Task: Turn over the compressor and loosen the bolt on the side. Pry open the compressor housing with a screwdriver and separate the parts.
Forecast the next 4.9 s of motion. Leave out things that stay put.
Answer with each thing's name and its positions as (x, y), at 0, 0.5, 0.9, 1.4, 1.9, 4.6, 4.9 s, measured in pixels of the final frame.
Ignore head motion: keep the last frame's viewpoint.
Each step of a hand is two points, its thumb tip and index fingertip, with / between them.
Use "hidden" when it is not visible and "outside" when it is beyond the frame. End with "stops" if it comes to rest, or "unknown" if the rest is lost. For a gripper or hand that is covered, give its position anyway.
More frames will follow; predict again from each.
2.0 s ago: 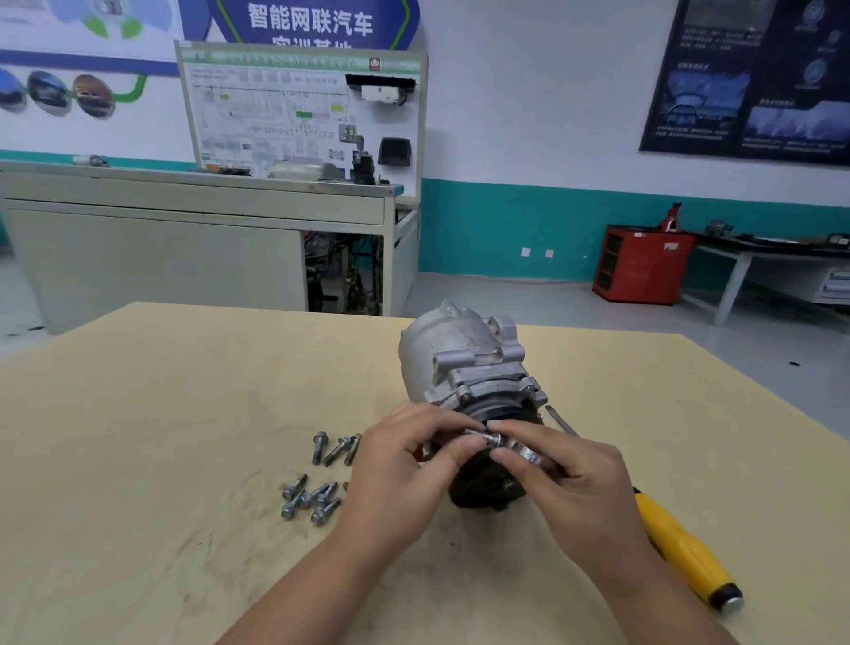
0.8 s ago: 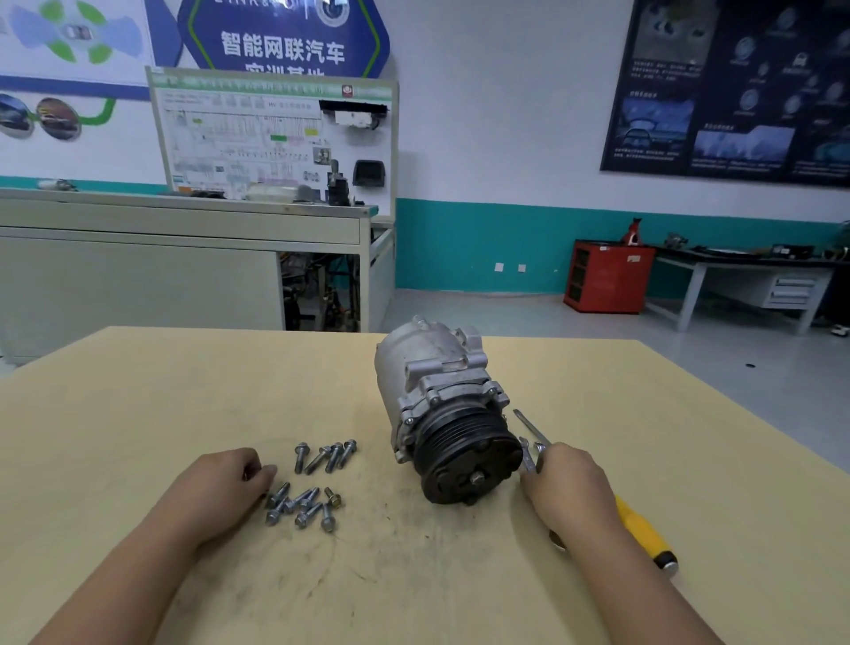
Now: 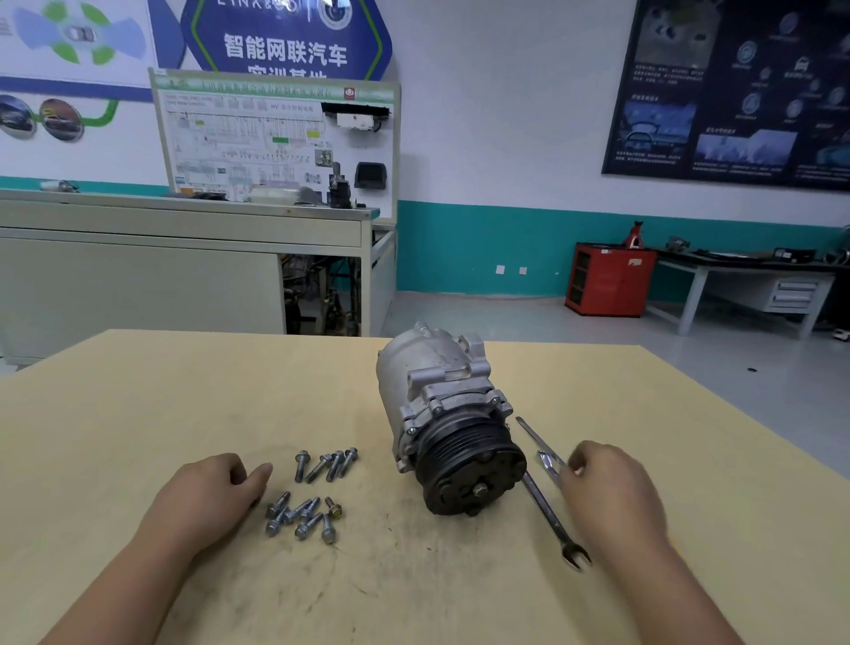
yellow-handled screwdriver: (566, 467) (601, 471) (601, 316) (592, 247) hidden hidden hidden
left hand: (265, 456)/(244, 491) (281, 452)/(268, 479) (309, 463)/(307, 474) (450, 414)/(450, 375) unknown
right hand: (561, 450)/(573, 466) (602, 528)/(637, 534) (626, 391)/(650, 393) (622, 171)/(639, 176) unknown

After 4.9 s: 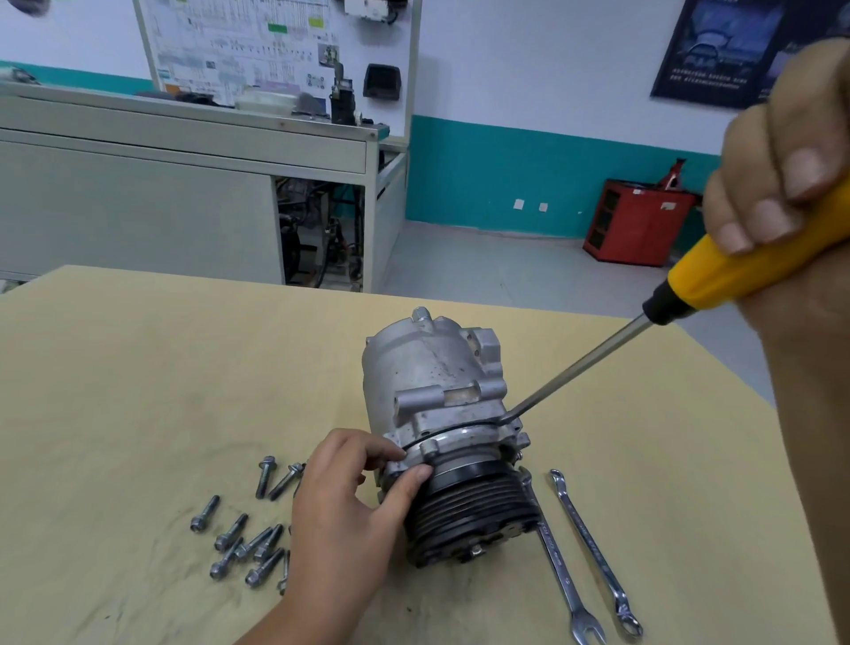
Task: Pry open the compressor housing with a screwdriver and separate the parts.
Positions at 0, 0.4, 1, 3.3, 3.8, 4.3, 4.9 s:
yellow-handled screwdriver: hidden hidden hidden hidden hidden (734, 461) (675, 486)
compressor black pulley and scroll assembly: hidden hidden hidden (460, 468) (465, 500) stops

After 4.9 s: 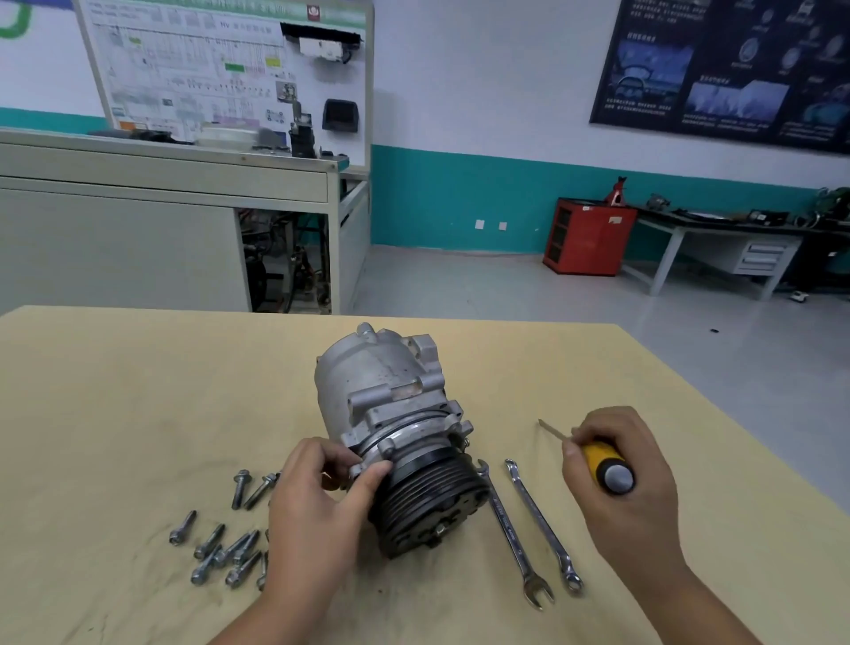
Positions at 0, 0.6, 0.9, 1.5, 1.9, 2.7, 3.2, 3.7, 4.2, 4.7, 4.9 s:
yellow-handled screwdriver: (592, 452) (589, 494) (570, 488) stops
silver compressor housing: (379, 380) (379, 382) (381, 381) (381, 378) (384, 378) (428, 414) (448, 482) (486, 323) (454, 271) (421, 347) (413, 362)
compressor black pulley and scroll assembly: (422, 487) (424, 488) (423, 488) (427, 493) (422, 494) (428, 579) (424, 616) (433, 524) stops
left hand: (381, 463)/(357, 470) (381, 458)/(359, 469) (337, 434)/(335, 447) (352, 375)/(369, 399) (372, 371)/(383, 397) (405, 426)/(393, 364) (416, 545)/(399, 391) (445, 383)/(408, 237) (413, 206)/(417, 258) (347, 286)/(407, 356) (376, 310)/(402, 385)
right hand: (567, 442)/(571, 443) (594, 544)/(575, 487) (543, 451)/(527, 424) (436, 360)/(407, 394) (430, 368)/(398, 394) (488, 450)/(466, 402) (500, 529)/(483, 461) (564, 384)/(527, 326) (526, 232)/(485, 264) (459, 300)/(440, 344) (442, 322)/(435, 360)

